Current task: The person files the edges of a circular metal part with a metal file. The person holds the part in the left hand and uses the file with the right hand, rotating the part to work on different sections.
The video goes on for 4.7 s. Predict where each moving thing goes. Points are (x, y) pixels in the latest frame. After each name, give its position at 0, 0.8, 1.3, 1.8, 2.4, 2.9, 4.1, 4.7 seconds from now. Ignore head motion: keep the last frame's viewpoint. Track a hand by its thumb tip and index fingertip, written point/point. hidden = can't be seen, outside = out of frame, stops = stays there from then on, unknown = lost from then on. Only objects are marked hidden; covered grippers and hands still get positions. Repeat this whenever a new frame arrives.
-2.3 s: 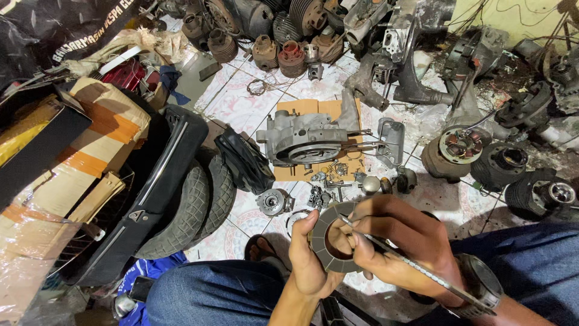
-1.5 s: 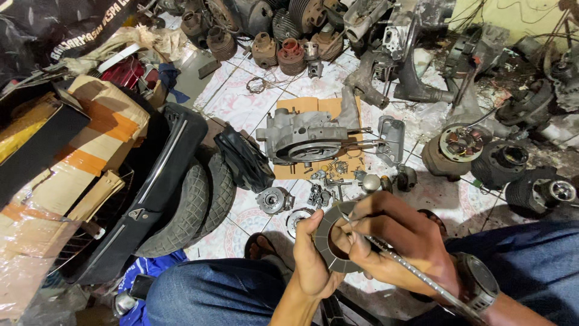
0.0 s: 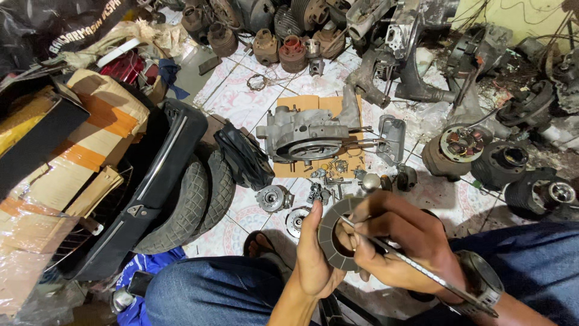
grooved gray clutch plate ring: (348, 235) (349, 237) (349, 237) (351, 238) (350, 238) (352, 240) (358, 245) (360, 245)
long thin metal file: (418, 266) (417, 264) (414, 267) (415, 265) (418, 269) (458, 252) (469, 245) (469, 237)
left hand: (319, 208)/(372, 227) (321, 210)/(376, 217) (321, 211)/(377, 214) (322, 211)/(377, 217) (321, 214)/(378, 221) (316, 213)/(386, 224) (329, 226)/(394, 238) (330, 224)/(397, 230)
right hand: (358, 245)/(368, 238) (351, 237)/(367, 243) (357, 241)/(367, 243) (354, 236)/(369, 243) (356, 239)/(372, 242) (381, 230)/(390, 229) (380, 220)/(396, 227) (381, 219)/(403, 226)

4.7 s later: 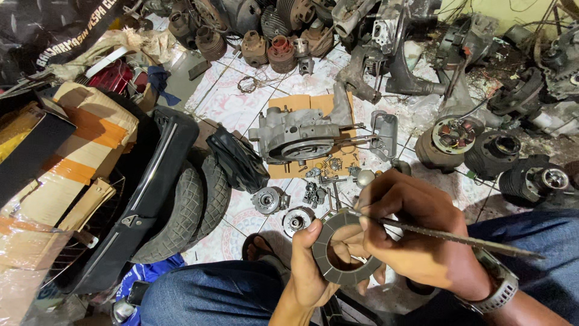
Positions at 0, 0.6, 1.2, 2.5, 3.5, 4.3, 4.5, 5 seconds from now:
left hand: (317, 227)/(385, 229) (318, 227)/(390, 241) (323, 227)/(385, 251) (326, 228)/(387, 251) (329, 229)/(386, 255) (324, 230)/(384, 253) (327, 230)/(383, 261) (331, 230)/(385, 262)

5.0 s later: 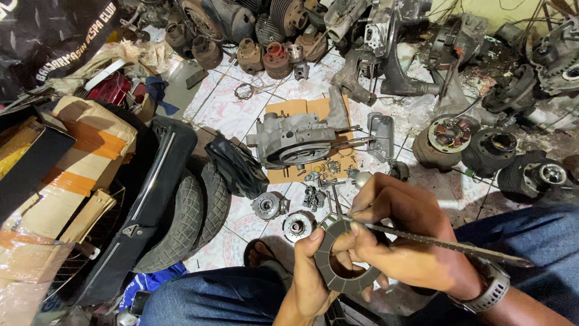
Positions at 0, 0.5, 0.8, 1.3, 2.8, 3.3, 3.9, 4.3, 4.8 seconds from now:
long thin metal file: (438, 242) (442, 241) (440, 241) (444, 238) (442, 243) (440, 240) (441, 249) (438, 254) (452, 241)
left hand: (326, 233)/(381, 264) (320, 233)/(384, 259) (319, 233)/(384, 261) (319, 236)/(386, 249) (325, 235)/(383, 260) (318, 236)/(388, 261) (318, 235)/(387, 260) (318, 234)/(385, 262) (313, 236)/(384, 241)
right hand: (357, 229)/(371, 230) (363, 228)/(374, 230) (362, 226)/(372, 232) (368, 227)/(385, 233) (359, 228)/(383, 233) (360, 230)/(381, 234) (361, 226)/(376, 237) (359, 225)/(373, 237) (364, 228)/(374, 224)

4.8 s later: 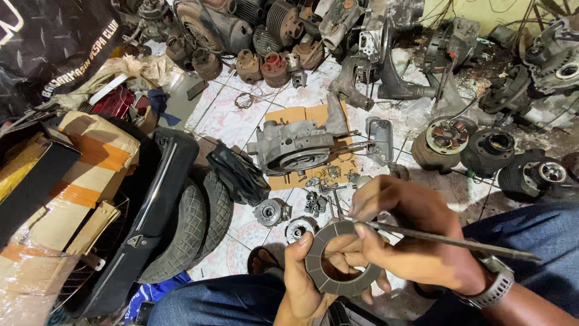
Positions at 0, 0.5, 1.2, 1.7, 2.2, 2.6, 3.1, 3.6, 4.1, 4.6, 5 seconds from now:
grooved gray clutch plate ring: (344, 258) (346, 259) (348, 260) (349, 260) (349, 261) (344, 263) (341, 258) (309, 221) (285, 226) (278, 237) (273, 241)
long thin metal file: (442, 239) (438, 239) (437, 237) (438, 238) (437, 236) (436, 237) (427, 232) (420, 231) (426, 201) (389, 225) (383, 220)
left hand: (312, 240)/(381, 242) (312, 237)/(386, 259) (316, 238)/(386, 260) (317, 238)/(385, 261) (316, 240)/(387, 261) (312, 244)/(386, 260) (298, 230)/(372, 257) (322, 252)/(311, 203) (268, 238)/(262, 186) (229, 247)/(262, 189) (228, 243)/(263, 187)
right hand: (358, 229)/(367, 225) (355, 231)/(362, 230) (356, 224)/(361, 229) (356, 229)/(363, 229) (354, 234)/(361, 233) (366, 221)/(344, 220) (352, 223)/(352, 230) (349, 209)/(355, 221) (361, 218)/(361, 197) (338, 243)/(335, 229) (340, 252)/(336, 249)

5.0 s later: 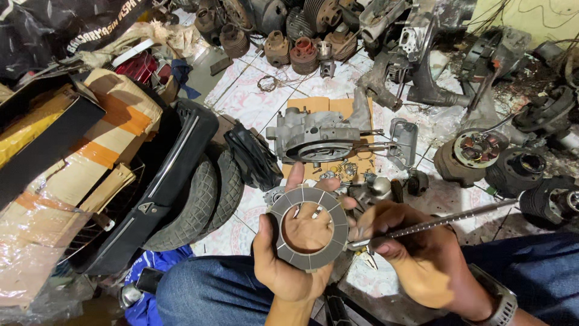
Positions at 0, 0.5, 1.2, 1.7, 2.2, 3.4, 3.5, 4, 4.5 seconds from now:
long thin metal file: (432, 223) (427, 231) (423, 237) (420, 238) (420, 236) (431, 239) (431, 239) (427, 245) (431, 247)
left hand: (264, 222)/(302, 171) (264, 223)/(311, 181) (267, 221)/(310, 186) (265, 222)/(307, 185) (265, 221)/(305, 183) (264, 222)/(307, 183) (265, 223)/(306, 185) stops
right hand: (382, 249)/(372, 246) (366, 251)/(372, 253) (360, 252)/(364, 255) (359, 252)/(362, 257) (359, 247)/(362, 256) (365, 250)/(363, 250) (365, 250)/(365, 249) (365, 252)/(362, 252) (367, 250)/(366, 249)

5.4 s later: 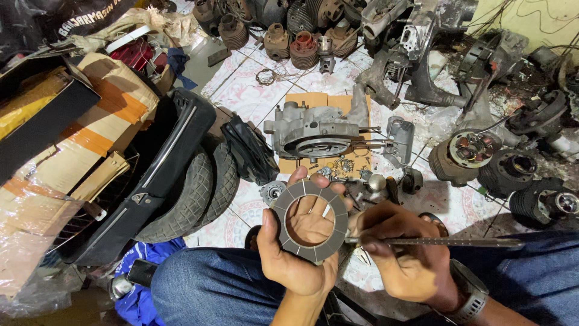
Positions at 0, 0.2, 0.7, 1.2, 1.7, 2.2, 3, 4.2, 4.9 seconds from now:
grooved gray clutch plate ring: (310, 221) (311, 221) (312, 221) (311, 222) (312, 223) (311, 221) (307, 222) (336, 209) (319, 209)
long thin metal file: (434, 242) (436, 238) (440, 239) (441, 243) (445, 241) (438, 241) (449, 202) (423, 182) (485, 198)
left hand: (267, 219)/(305, 176) (267, 220)/(305, 175) (267, 220)/(304, 176) (268, 220)/(305, 176) (268, 221)/(305, 176) (268, 219)/(305, 175) (258, 225)/(297, 175) (268, 214)/(316, 165) (266, 204)/(302, 174)
right hand: (367, 245)/(367, 245) (368, 242)/(370, 239) (373, 241)/(376, 239) (375, 246)/(377, 242) (377, 241)/(380, 239) (372, 245)/(372, 243) (408, 212)/(390, 222) (378, 214)/(378, 223) (458, 195)/(413, 195)

